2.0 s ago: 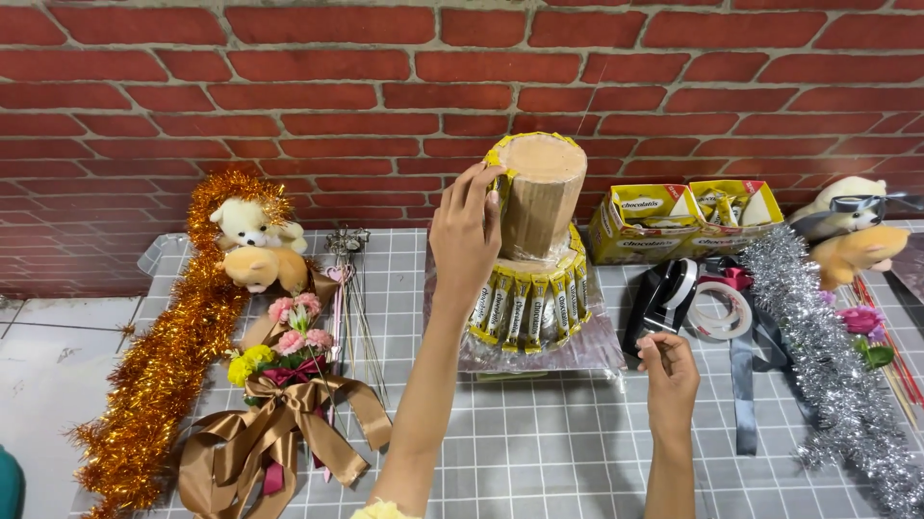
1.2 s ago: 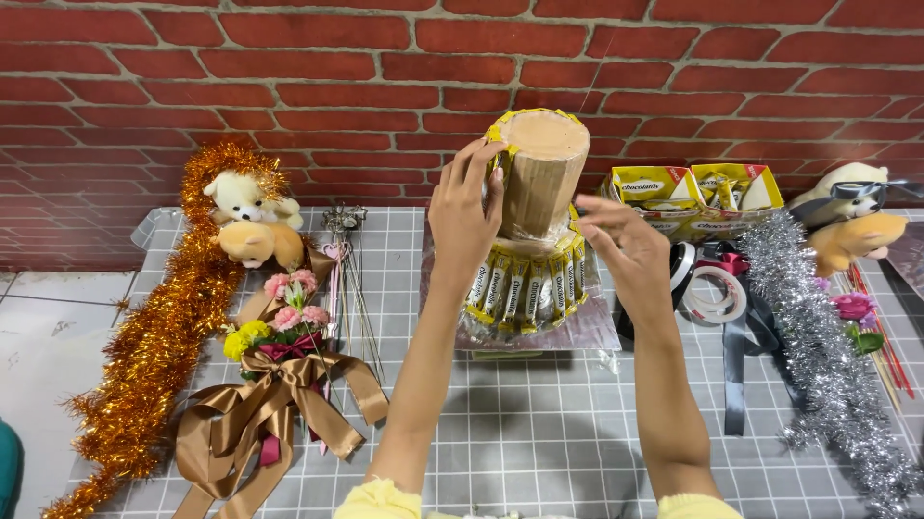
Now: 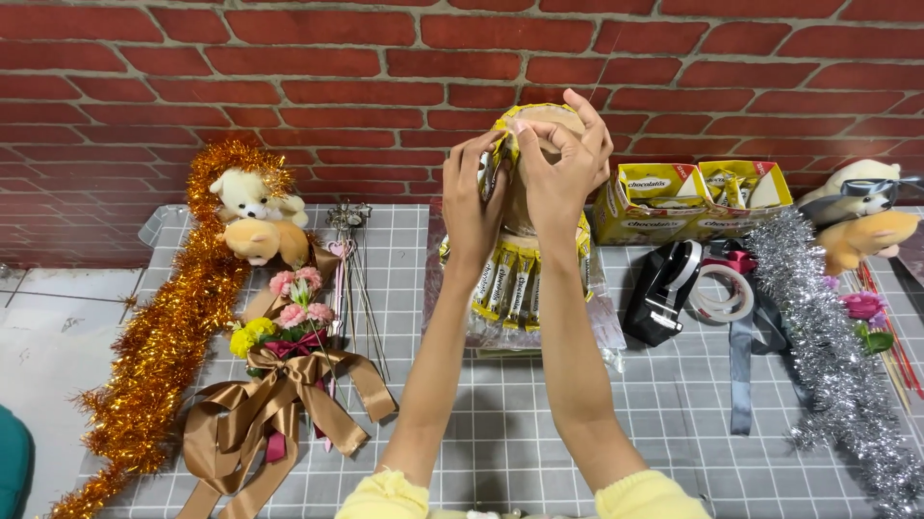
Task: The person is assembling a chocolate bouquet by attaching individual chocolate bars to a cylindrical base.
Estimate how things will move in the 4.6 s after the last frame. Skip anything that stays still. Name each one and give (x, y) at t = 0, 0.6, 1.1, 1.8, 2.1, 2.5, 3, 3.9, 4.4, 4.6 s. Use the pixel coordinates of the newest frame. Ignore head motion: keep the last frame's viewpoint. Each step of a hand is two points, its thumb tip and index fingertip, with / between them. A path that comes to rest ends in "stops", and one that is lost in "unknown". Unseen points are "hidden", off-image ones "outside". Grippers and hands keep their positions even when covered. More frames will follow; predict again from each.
left hand: (499, 164)/(499, 136) (507, 158)/(497, 141) (508, 167)/(504, 135) (500, 167)/(501, 132) (502, 167)/(503, 132) (503, 168)/(507, 135) (480, 178)/(507, 149) (511, 169)/(510, 147) (497, 162)/(497, 133) (504, 152)/(512, 133)
right hand: (519, 124)/(516, 138) (522, 130)/(524, 128) (526, 127)/(528, 128) (521, 123)/(518, 135) (522, 124)/(521, 135) (527, 130)/(522, 137) (530, 134)/(530, 138) (533, 131)/(521, 136) (564, 137)/(552, 120) (612, 165)/(603, 132)

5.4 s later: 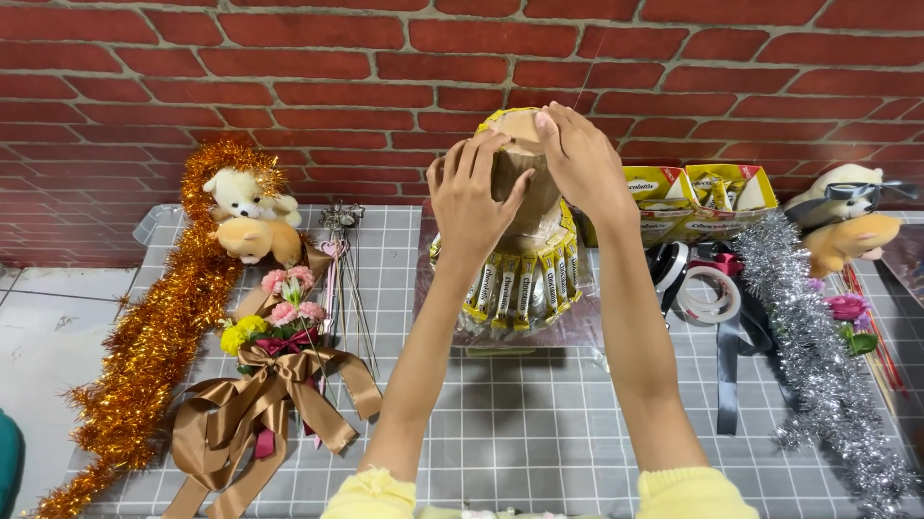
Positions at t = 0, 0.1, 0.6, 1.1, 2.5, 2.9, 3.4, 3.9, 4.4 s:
yellow-and-white chocolate bar: hidden hidden hidden (489, 160) (485, 178) stops
left hand: (531, 172)/(507, 141) (533, 171)/(508, 141) (527, 171)/(502, 144) (531, 197)/(472, 153) (528, 221)/(467, 175) (530, 220)/(468, 173) (514, 218)/(470, 171) (511, 217)/(469, 169) (494, 215)/(467, 172)
right hand: (542, 124)/(544, 114) (540, 122)/(544, 115) (507, 117)/(509, 110) (508, 121)/(502, 118) (499, 146)/(493, 138) (519, 149)/(489, 139) (499, 171)/(491, 151) (500, 193)/(488, 159) (511, 211)/(499, 183)

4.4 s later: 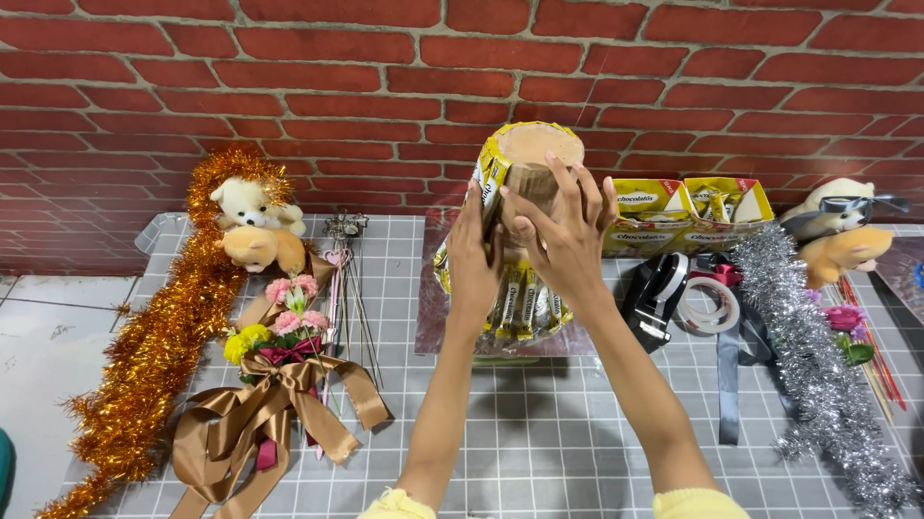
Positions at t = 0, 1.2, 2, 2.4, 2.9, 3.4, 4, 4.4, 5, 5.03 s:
left hand: (500, 224)/(474, 181) (489, 232)/(496, 209) (516, 282)/(504, 249) (526, 290)/(504, 251) (532, 288)/(507, 247) stops
right hand: (519, 220)/(506, 192) (548, 217)/(549, 177) (543, 285)/(531, 251) (727, 243)/(718, 254) (708, 213)/(699, 206) (690, 211)/(698, 211) (690, 207)/(697, 200) (704, 215)/(697, 209) stops

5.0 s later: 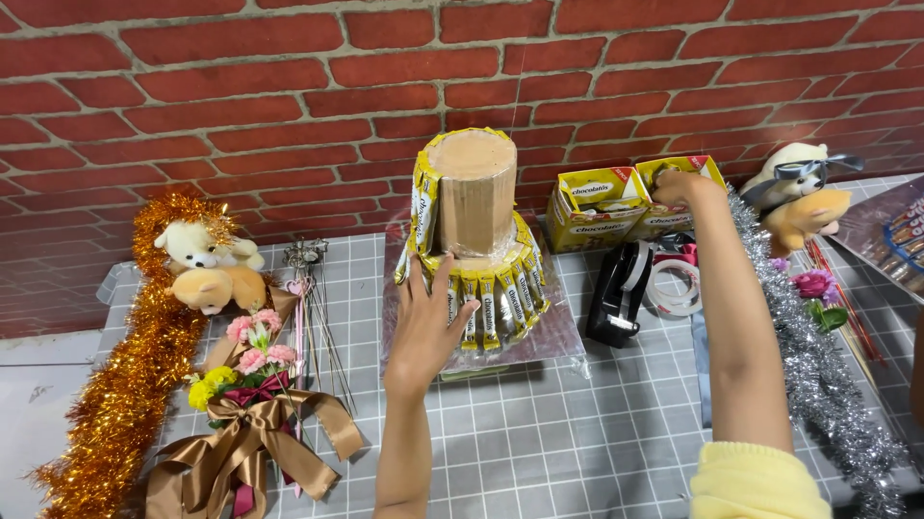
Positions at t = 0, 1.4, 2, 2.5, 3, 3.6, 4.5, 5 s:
yellow-and-white chocolate bar: hidden (689, 169) (670, 173) (660, 173) (661, 160) (490, 272) (474, 269) (463, 269)
left hand: (477, 300)/(449, 259) (481, 297)/(449, 255) (481, 299)/(449, 255) (480, 301)/(450, 258) (480, 304)/(451, 261) (495, 308)/(470, 261) (463, 301)/(463, 279) (428, 291)/(426, 273)
right hand: (655, 198)/(657, 195) (666, 168)/(686, 196) (664, 164)/(668, 171) (666, 171)/(671, 157) (666, 147)/(680, 141) (493, 260)/(502, 233) (494, 245)/(493, 253) (517, 250)/(520, 245)

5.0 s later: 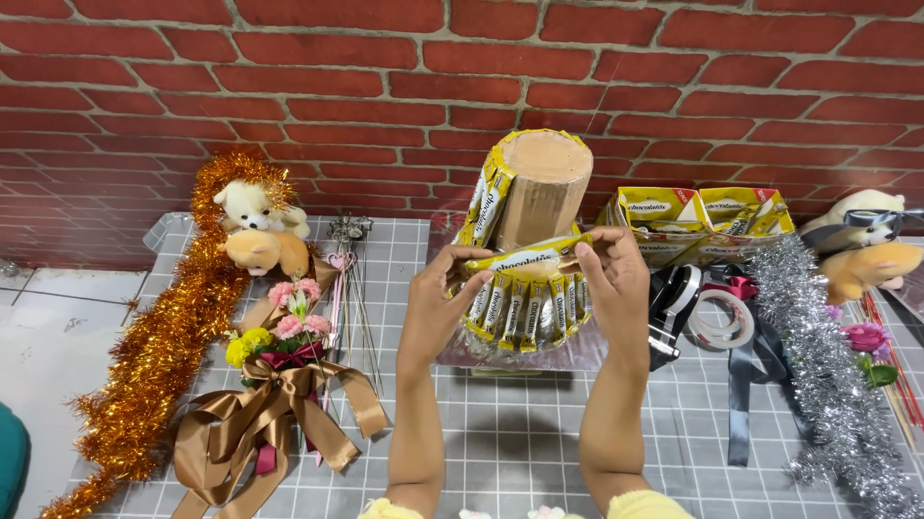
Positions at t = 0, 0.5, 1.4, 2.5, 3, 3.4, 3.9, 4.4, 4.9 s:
yellow-and-white chocolate bar: (525, 258) (501, 273) (521, 248) (508, 199) stops
left hand: (491, 274)/(490, 256) (484, 261)/(485, 242) (484, 235)/(479, 212) (504, 215)/(504, 205) (507, 219)/(504, 206) (504, 219)/(503, 209) (512, 174)/(511, 159) (518, 181)/(518, 165) (518, 180)/(510, 160)
right hand: (582, 247)/(585, 242) (530, 305)/(527, 287) (533, 207)/(542, 212) (519, 155)/(527, 158) (515, 158)/(523, 165) (517, 162)/(525, 167) (534, 159)/(528, 161) stops

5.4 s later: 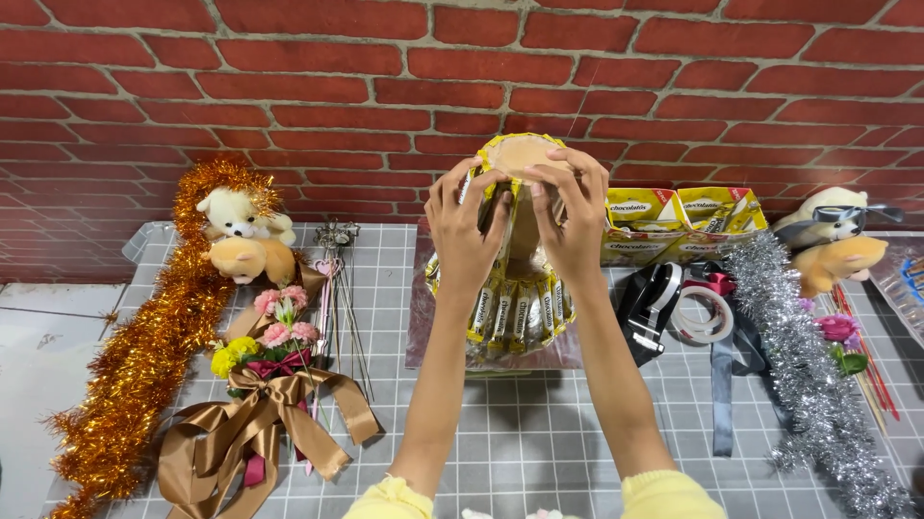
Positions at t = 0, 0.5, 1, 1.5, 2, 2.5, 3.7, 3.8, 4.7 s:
piece of clear tape: hidden hidden hidden hidden hidden hidden (662, 344) (660, 344) (631, 370)
right hand: (538, 182)/(530, 170) (530, 183)/(522, 179) (531, 184)/(524, 176) (534, 190)/(526, 177) (664, 270)/(657, 290) (660, 336)/(655, 337) (667, 348)/(660, 349) (662, 350)/(659, 353) (640, 366)/(637, 367)

